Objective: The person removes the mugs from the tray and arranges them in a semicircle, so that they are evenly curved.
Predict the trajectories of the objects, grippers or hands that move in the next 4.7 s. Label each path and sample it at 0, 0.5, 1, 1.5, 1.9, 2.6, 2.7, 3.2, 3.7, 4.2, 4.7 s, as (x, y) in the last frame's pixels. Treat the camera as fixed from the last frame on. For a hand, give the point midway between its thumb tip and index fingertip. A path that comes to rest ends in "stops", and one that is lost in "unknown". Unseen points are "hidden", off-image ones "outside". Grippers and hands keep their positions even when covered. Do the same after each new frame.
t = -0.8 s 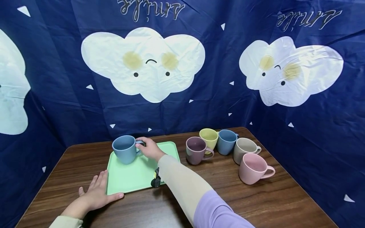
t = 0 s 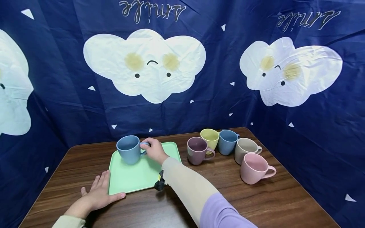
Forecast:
blue mug: (129, 150) (138, 149) (151, 151) (170, 153) (186, 158) (216, 165) (219, 166) (227, 173) (232, 178) (234, 179) hidden
right hand: (135, 146) (145, 145) (158, 147) (177, 150) (193, 155) (224, 164) (227, 165) (235, 172) (241, 178) (244, 181) unknown

